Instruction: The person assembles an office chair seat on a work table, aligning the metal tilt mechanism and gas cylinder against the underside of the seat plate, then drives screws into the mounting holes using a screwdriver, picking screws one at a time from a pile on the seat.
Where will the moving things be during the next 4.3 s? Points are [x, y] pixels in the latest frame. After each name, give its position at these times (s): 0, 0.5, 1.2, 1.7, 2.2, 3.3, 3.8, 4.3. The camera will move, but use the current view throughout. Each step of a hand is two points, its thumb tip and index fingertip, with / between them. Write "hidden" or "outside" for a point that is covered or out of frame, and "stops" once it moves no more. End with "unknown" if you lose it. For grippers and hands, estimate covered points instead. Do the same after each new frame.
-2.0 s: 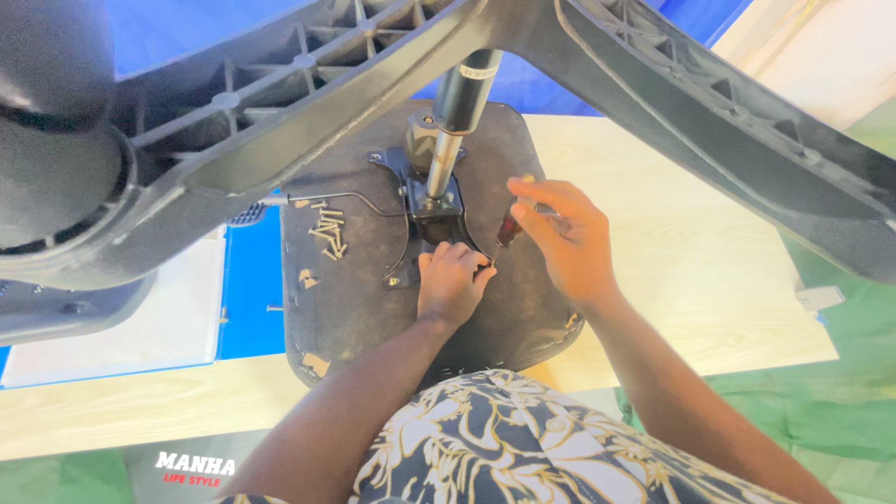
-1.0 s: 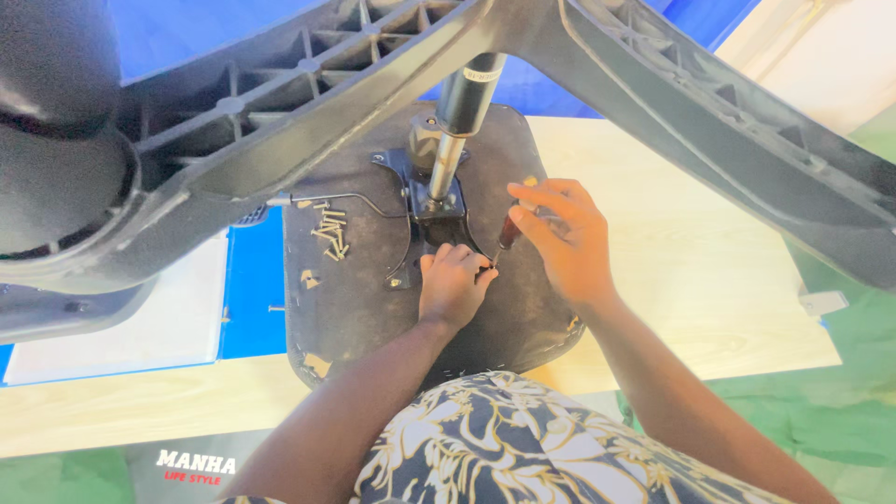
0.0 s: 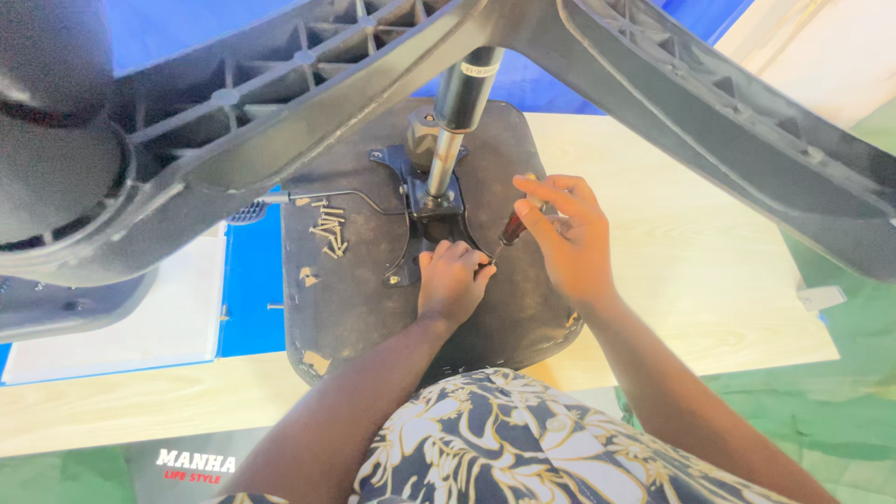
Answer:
right hand: [523, 210]/[517, 184] [524, 212]/[519, 186] [532, 206]/[516, 174] [530, 205]/[521, 174] [523, 215]/[515, 178] [525, 207]/[531, 175] [531, 210]/[540, 182] [505, 226]/[525, 215]

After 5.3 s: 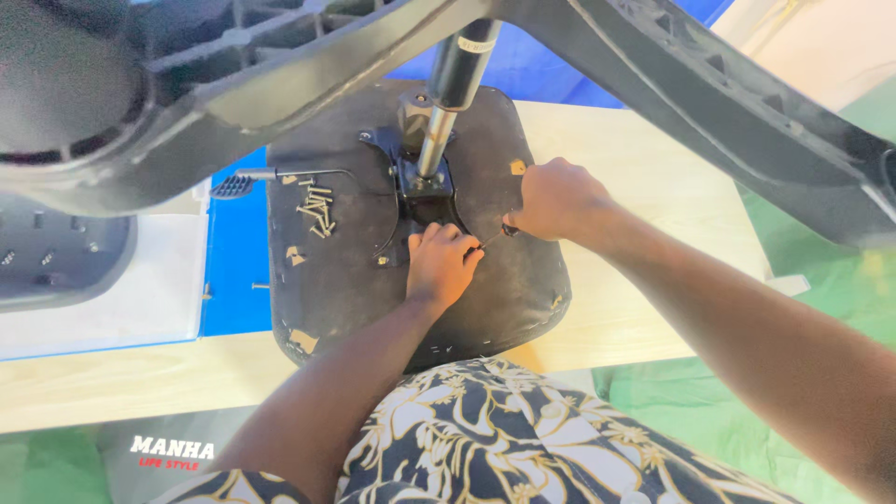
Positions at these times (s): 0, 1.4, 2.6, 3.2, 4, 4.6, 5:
screwdriver with dark red handle: [510, 227] [516, 235] [517, 231] [416, 233] [405, 236] [398, 234] [389, 239]
left hand: [480, 255]/[475, 251] [483, 252]/[477, 245] [472, 256]/[470, 246] [383, 253]/[375, 248] stops
right hand: [508, 226]/[545, 208] [525, 236]/[543, 239] [513, 239]/[534, 233] [428, 241]/[436, 227] [418, 233]/[434, 217] [406, 229]/[439, 227] [416, 240]/[420, 222]

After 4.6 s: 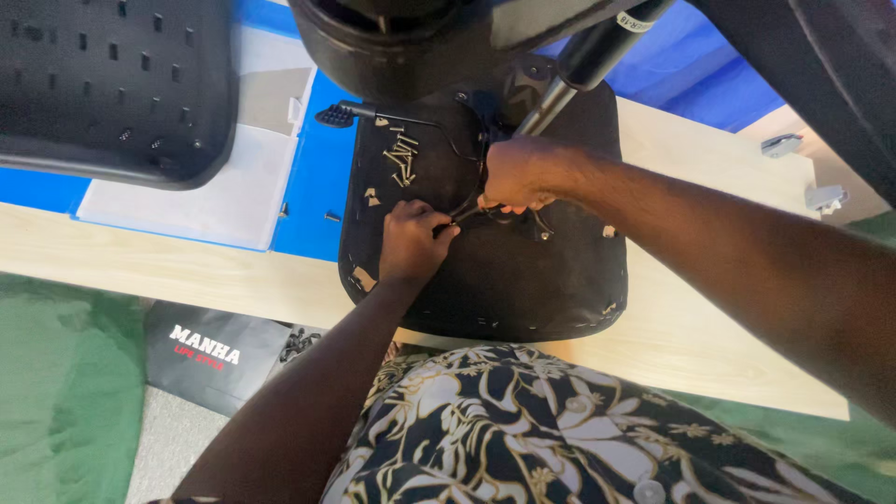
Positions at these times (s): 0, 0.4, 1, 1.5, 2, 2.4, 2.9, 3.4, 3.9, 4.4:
screwdriver with dark red handle: [473, 209] [464, 211] [465, 213] [465, 218] [466, 220] [476, 205] [547, 158] [544, 179] [555, 182] [584, 142]
metal screw: hidden hidden hidden hidden hidden hidden hidden hidden [472, 178] [508, 91]
left hand: [455, 231]/[448, 224] [454, 228]/[447, 221] [451, 230]/[444, 222] [450, 231]/[442, 221] [451, 233]/[446, 223] [463, 226]/[455, 219] [425, 172]/[413, 159] [448, 183]/[444, 172] [467, 185]/[467, 168] [508, 87]/[512, 70]
right hand: [483, 206]/[515, 213] [491, 219]/[500, 202] [482, 201]/[498, 211] [497, 203]/[495, 197] [495, 215]/[497, 206] [495, 211]/[513, 195] [553, 173]/[570, 181] [543, 191]/[560, 210] [555, 193]/[555, 202] [594, 170]/[591, 182]

